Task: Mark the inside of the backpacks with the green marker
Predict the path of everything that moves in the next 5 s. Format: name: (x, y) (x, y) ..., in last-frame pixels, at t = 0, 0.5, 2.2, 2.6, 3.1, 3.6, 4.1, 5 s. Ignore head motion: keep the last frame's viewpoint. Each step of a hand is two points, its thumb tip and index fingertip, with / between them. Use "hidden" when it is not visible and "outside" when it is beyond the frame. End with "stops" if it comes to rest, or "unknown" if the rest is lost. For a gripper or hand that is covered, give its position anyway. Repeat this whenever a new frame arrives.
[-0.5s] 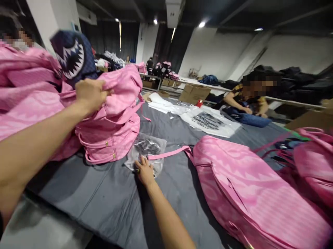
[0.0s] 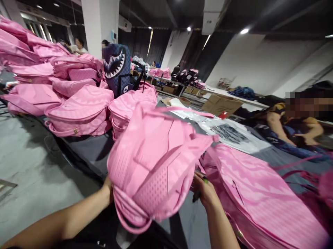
green marker: (204, 181) (223, 220) (190, 240) (206, 245) (201, 239) (203, 231) (203, 236) (199, 234)
pink patterned backpack: (156, 166) (149, 190) (157, 187) (156, 182) (157, 180) (158, 177) (158, 177) (145, 192)
clear plastic bag of small dark items: (170, 150) (181, 152) stops
right hand: (190, 176)/(190, 173) (192, 192)/(201, 191) (183, 223)/(191, 222) (193, 221)/(189, 221) (187, 217)/(185, 218) (188, 213)/(186, 217) (187, 216)/(185, 218) (187, 218)/(184, 216)

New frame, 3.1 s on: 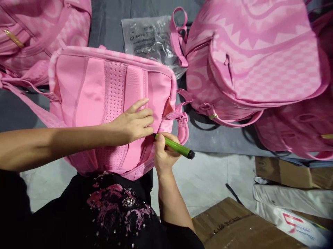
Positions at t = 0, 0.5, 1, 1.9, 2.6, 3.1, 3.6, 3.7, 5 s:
green marker: (175, 146) (177, 139) (177, 143) (172, 145) (121, 182) (137, 153) (132, 134) (133, 135) (131, 135)
pink patterned backpack: (112, 114) (112, 109) (112, 109) (101, 138) (97, 188) (108, 157) (110, 150) (110, 149) (106, 145)
left hand: (149, 129)/(146, 132) (148, 128)/(145, 132) (149, 127)/(145, 130) (140, 125)/(140, 115) (89, 137)/(98, 117) (113, 124)/(134, 80) (121, 110)/(137, 76) stops
right hand: (159, 134)/(158, 134) (160, 130)/(159, 133) (159, 133)/(158, 133) (159, 136)/(156, 134) (111, 162)/(97, 161) (124, 148)/(126, 136) (127, 137)/(119, 129) (127, 135)/(119, 128) (127, 134)/(116, 127)

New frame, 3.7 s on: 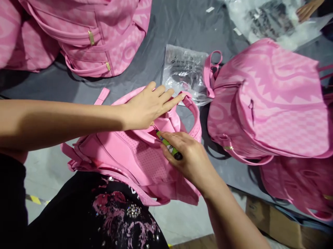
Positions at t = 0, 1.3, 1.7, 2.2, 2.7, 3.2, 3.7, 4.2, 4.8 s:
green marker: (169, 145) (165, 144) (164, 144) (150, 134) (147, 130) (148, 130) (149, 130) (148, 130) (144, 124)
pink patterned backpack: (138, 151) (134, 145) (134, 149) (143, 154) (143, 152) (142, 151) (141, 152) (139, 151) (136, 147)
left hand: (159, 120)/(186, 97) (160, 120)/(185, 98) (147, 121)/(179, 93) (134, 114)/(168, 85) (131, 113)/(165, 88) (130, 111)/(162, 88) (132, 113)/(163, 89) (130, 112)/(162, 88) (132, 109)/(160, 88)
right hand: (162, 143)/(155, 135) (161, 142)/(151, 133) (158, 141)/(152, 132) (145, 133)/(142, 122) (142, 129)/(140, 119) (140, 125)/(139, 118) (140, 125)/(139, 117) (140, 125)/(138, 116) (138, 124)/(136, 115)

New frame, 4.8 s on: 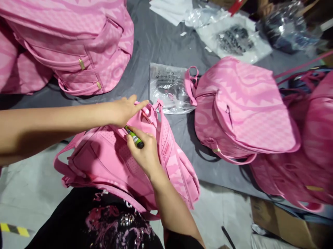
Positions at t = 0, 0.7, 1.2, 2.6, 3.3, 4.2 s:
green marker: (135, 137) hidden hidden (151, 146) (134, 140) (182, 164)
pink patterned backpack: (130, 159) (132, 157) (131, 149) (126, 173) (125, 168) (131, 165)
left hand: (124, 123)/(147, 103) (118, 116)/(148, 104) (116, 121)/(147, 106) (116, 143)/(125, 144) (110, 139)/(104, 113) (114, 136)/(108, 108)
right hand: (129, 138)/(127, 129) (173, 108)/(174, 102) unknown

